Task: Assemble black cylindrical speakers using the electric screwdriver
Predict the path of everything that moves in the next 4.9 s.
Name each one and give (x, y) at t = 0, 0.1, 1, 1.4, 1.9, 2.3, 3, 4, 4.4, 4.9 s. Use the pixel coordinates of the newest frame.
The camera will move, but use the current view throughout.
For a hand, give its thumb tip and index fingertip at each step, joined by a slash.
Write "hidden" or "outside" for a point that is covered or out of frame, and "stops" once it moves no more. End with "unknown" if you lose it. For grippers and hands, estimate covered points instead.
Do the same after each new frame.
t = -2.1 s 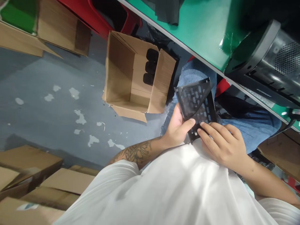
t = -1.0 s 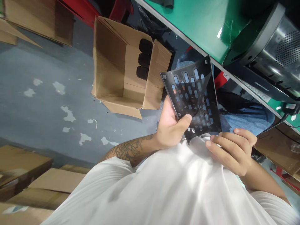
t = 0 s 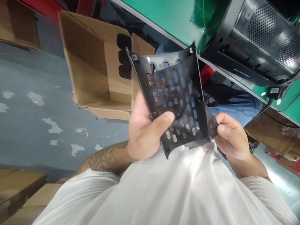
black slotted grille panel: (170, 102) (169, 101) (185, 107) (184, 109) (186, 98) (182, 100) (146, 90) (119, 76) (117, 75) (119, 73)
black mesh cloth sheet: (180, 106) (181, 106) (226, 87) (198, 97) (191, 88) (182, 96) (144, 85) (116, 71) (115, 70) (118, 71)
left hand: (178, 112)/(167, 89) (179, 111)/(167, 88) (177, 99)/(179, 95) (180, 114)/(182, 96) (185, 127)/(179, 93) (182, 110)/(174, 94) (147, 98)/(139, 85) (126, 88)/(115, 76) (125, 88)/(116, 77) (124, 85)/(114, 72)
right hand: (217, 125)/(214, 133) (218, 126)/(214, 134) (210, 132)/(214, 131) (180, 151)/(183, 132) (190, 141)/(188, 131) (185, 137)/(181, 132) (157, 107)/(152, 96) (134, 95)/(126, 84) (133, 94)/(127, 84) (141, 97)/(136, 88)

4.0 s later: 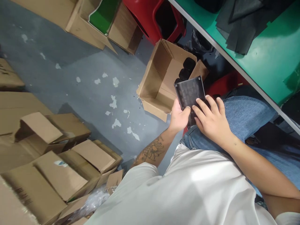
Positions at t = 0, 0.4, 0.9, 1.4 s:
right hand: (196, 116)/(194, 106) (196, 115)/(194, 106) (200, 120)/(198, 111) (200, 119)/(200, 110)

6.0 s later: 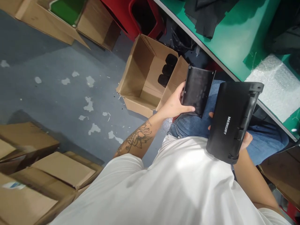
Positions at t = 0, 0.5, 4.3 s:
black slotted grille panel: (198, 91) (203, 91) (189, 94)
black mesh cloth sheet: (198, 91) (203, 91) (189, 94)
black Merkury speaker body: (234, 118) (236, 111) (243, 135)
left hand: (197, 109)/(193, 82) (197, 106)/(196, 75) (177, 80)/(199, 84)

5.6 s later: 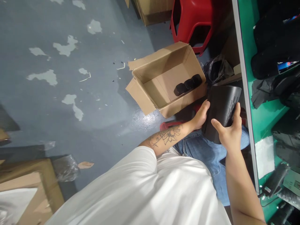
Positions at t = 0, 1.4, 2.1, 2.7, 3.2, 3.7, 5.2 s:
black slotted grille panel: hidden (221, 128) (223, 128) (224, 153) (230, 171) (244, 190) (229, 164)
black Merkury speaker body: (222, 112) (236, 129) (235, 132) (237, 161) (240, 175) (237, 182) (224, 159)
left hand: (208, 101)/(217, 100) (230, 147)/(231, 108) (231, 153)/(231, 119) (247, 162)/(242, 125) (258, 176)/(253, 143) (261, 178)/(250, 154) (230, 163)/(227, 133)
right hand: (211, 120)/(235, 104) (235, 138)/(248, 119) (235, 140)/(244, 121) (231, 174)/(241, 148) (239, 188)/(228, 157) (253, 183)/(235, 168) (225, 186)/(219, 154)

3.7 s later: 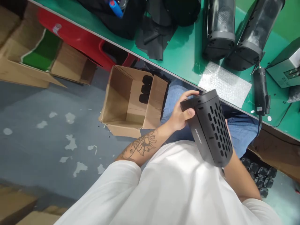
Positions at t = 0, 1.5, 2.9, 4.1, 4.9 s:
black slotted grille panel: (218, 130) (195, 119) (201, 119) (204, 116) (202, 115)
black Merkury speaker body: (208, 128) (183, 119) (190, 122) (192, 126) (192, 117)
left hand: (194, 111)/(197, 94) (183, 120)/(170, 96) (201, 145)/(176, 112) (201, 126)/(182, 95) (195, 137)/(175, 106)
right hand: (230, 115)/(214, 115) (200, 141)/(190, 117) (191, 155)/(191, 123) (193, 118)/(195, 109) (183, 148)/(188, 125)

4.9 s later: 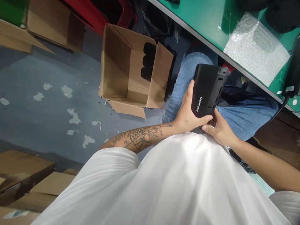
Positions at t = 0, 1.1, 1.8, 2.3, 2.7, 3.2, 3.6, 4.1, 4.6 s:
black slotted grille panel: (220, 92) (166, 85) (232, 66) (255, 59) outside outside stops
black Merkury speaker body: (208, 95) (178, 84) (231, 64) (243, 58) (282, 44) (284, 51) stops
black electric screwdriver: hidden hidden outside outside outside outside outside outside (291, 170)
left hand: (209, 117)/(192, 78) (163, 97)/(178, 97) (234, 77)/(264, 40) (268, 59)/(275, 50) outside outside outside outside outside
right hand: (199, 126)/(202, 104) (177, 126)/(201, 90) outside outside outside outside outside outside (277, 174)/(281, 171)

